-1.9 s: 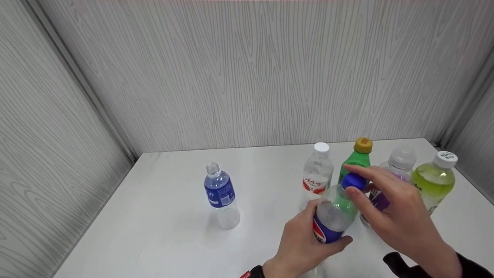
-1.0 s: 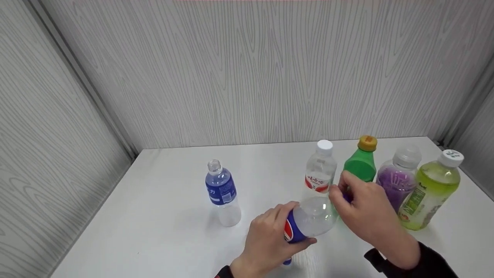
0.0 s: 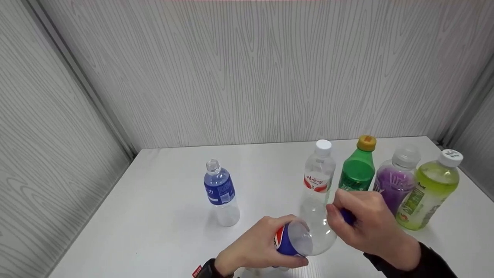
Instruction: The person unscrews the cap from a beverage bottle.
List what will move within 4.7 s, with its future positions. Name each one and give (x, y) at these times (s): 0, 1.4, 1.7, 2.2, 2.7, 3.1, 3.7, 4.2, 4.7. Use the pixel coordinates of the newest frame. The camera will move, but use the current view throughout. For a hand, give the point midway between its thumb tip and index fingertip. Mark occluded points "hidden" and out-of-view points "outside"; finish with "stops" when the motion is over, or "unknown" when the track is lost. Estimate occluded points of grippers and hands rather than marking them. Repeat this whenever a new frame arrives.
clear Pepsi bottle: (295, 238) (293, 234) (294, 228) (296, 228) (296, 238) (295, 236) (295, 225) (294, 234) (293, 237)
dark blue bottle cap: (347, 216) (341, 214) (338, 203) (341, 205) (344, 216) (343, 214) (342, 203) (343, 212) (343, 218)
left hand: (306, 238) (303, 234) (303, 225) (303, 223) (306, 239) (306, 236) (300, 219) (305, 232) (304, 238)
right hand: (331, 206) (322, 204) (319, 190) (328, 196) (331, 207) (326, 205) (324, 195) (324, 203) (320, 206)

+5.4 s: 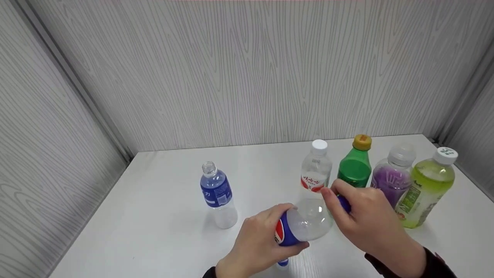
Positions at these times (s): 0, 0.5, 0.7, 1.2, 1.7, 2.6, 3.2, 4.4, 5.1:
clear Pepsi bottle: (295, 226) (291, 237) (292, 237) (296, 228) (294, 231) (294, 227) (292, 233) (294, 229) (291, 228)
dark blue bottle cap: (343, 203) (343, 216) (342, 216) (343, 204) (345, 208) (341, 204) (341, 212) (344, 207) (355, 205)
left hand: (299, 222) (302, 237) (302, 238) (300, 223) (302, 228) (300, 223) (303, 232) (302, 224) (300, 224)
right hand: (324, 195) (323, 208) (319, 206) (319, 191) (323, 198) (318, 196) (320, 203) (324, 197) (330, 193)

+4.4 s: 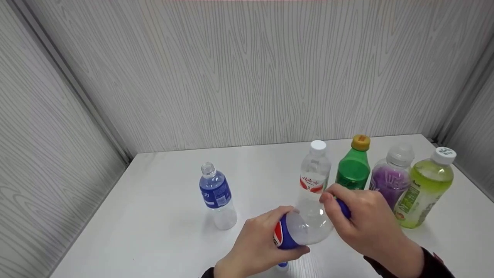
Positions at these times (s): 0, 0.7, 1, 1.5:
clear Pepsi bottle: (293, 230) (290, 229) (276, 215) (251, 200)
dark blue bottle cap: (343, 208) (354, 206) (351, 203) (319, 215)
left hand: (301, 225) (299, 224) (285, 211) (261, 195)
right hand: (323, 198) (329, 193) (331, 194) (304, 208)

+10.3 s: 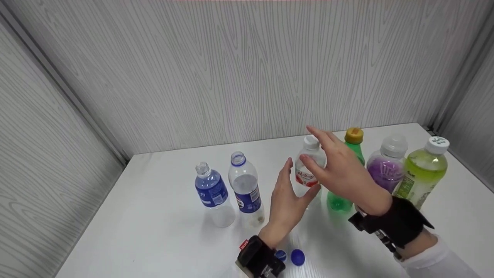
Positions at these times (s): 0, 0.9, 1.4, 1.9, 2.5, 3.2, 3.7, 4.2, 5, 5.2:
clear water bottle with red and white label: (308, 175) (305, 185) (302, 201) (292, 218) (293, 223) stops
white bottle cap: (311, 141) (310, 152) (329, 170) (324, 190) (329, 199) stops
left hand: (300, 168) (305, 176) (300, 192) (295, 210) (295, 216) (298, 219) stops
right hand: (301, 139) (303, 149) (316, 164) (311, 187) (317, 189) (321, 193) (321, 198) (316, 193) stops

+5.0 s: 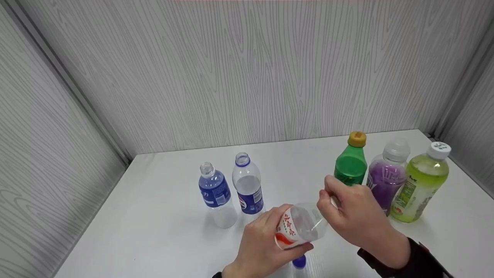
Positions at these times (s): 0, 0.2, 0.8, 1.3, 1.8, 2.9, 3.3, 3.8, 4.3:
white bottle cap: (334, 202) (335, 203) (335, 207) (334, 205) (333, 203) (332, 212) (332, 203) (333, 208) (335, 211)
left hand: (301, 219) (302, 220) (303, 224) (298, 216) (301, 219) (305, 230) (303, 221) (303, 226) (303, 228)
right hand: (323, 194) (323, 195) (320, 200) (317, 191) (322, 195) (316, 203) (313, 196) (319, 199) (321, 201)

